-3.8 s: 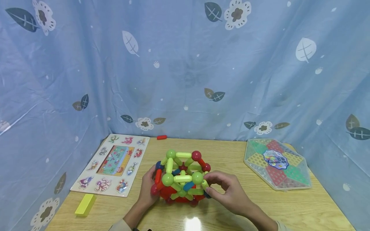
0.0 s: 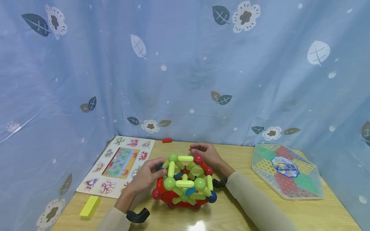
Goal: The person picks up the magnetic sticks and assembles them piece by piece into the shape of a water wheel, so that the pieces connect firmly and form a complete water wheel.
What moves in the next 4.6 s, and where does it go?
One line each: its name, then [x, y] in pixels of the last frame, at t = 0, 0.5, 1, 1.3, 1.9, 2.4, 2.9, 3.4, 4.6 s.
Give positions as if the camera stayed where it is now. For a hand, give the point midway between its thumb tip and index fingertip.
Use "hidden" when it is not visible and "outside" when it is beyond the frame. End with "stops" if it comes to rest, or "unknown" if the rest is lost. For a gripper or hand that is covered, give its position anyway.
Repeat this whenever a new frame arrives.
lime green magnetic stick: [206, 191] [206, 191] [206, 191] [206, 191] [213, 190] [226, 190] stops
red magnetic stick: [167, 140] [166, 139] [166, 141] [173, 145] [219, 153] [226, 165] [222, 167] [221, 169] [221, 171]
magnetic ball-and-stick water wheel: [184, 182] [173, 181] [172, 180] [172, 180] [191, 181] [201, 181] [203, 182] stops
left hand: [170, 169] [157, 170] [156, 170] [159, 167] [177, 168] [185, 166] [211, 151] [219, 161] [220, 160]
right hand: [192, 150] [171, 139] [166, 144] [174, 147] [221, 151] [227, 164] [223, 166] [222, 168] [221, 171]

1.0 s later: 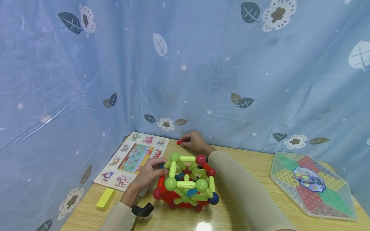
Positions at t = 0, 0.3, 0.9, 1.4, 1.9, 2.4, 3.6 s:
lime green magnetic stick: [209, 192] [209, 192] [228, 197] [241, 198] [242, 201] stops
red magnetic stick: [181, 141] [189, 146] [239, 160] [249, 177] [245, 178] [244, 181] [244, 183]
magnetic ball-and-stick water wheel: [186, 183] [186, 183] [205, 186] [217, 187] [219, 188] [220, 189] [221, 190]
left hand: [171, 170] [173, 168] [191, 170] [200, 169] [229, 157] [237, 168] [238, 167]
right hand: [180, 144] [188, 148] [238, 157] [246, 172] [241, 174] [240, 176] [238, 179]

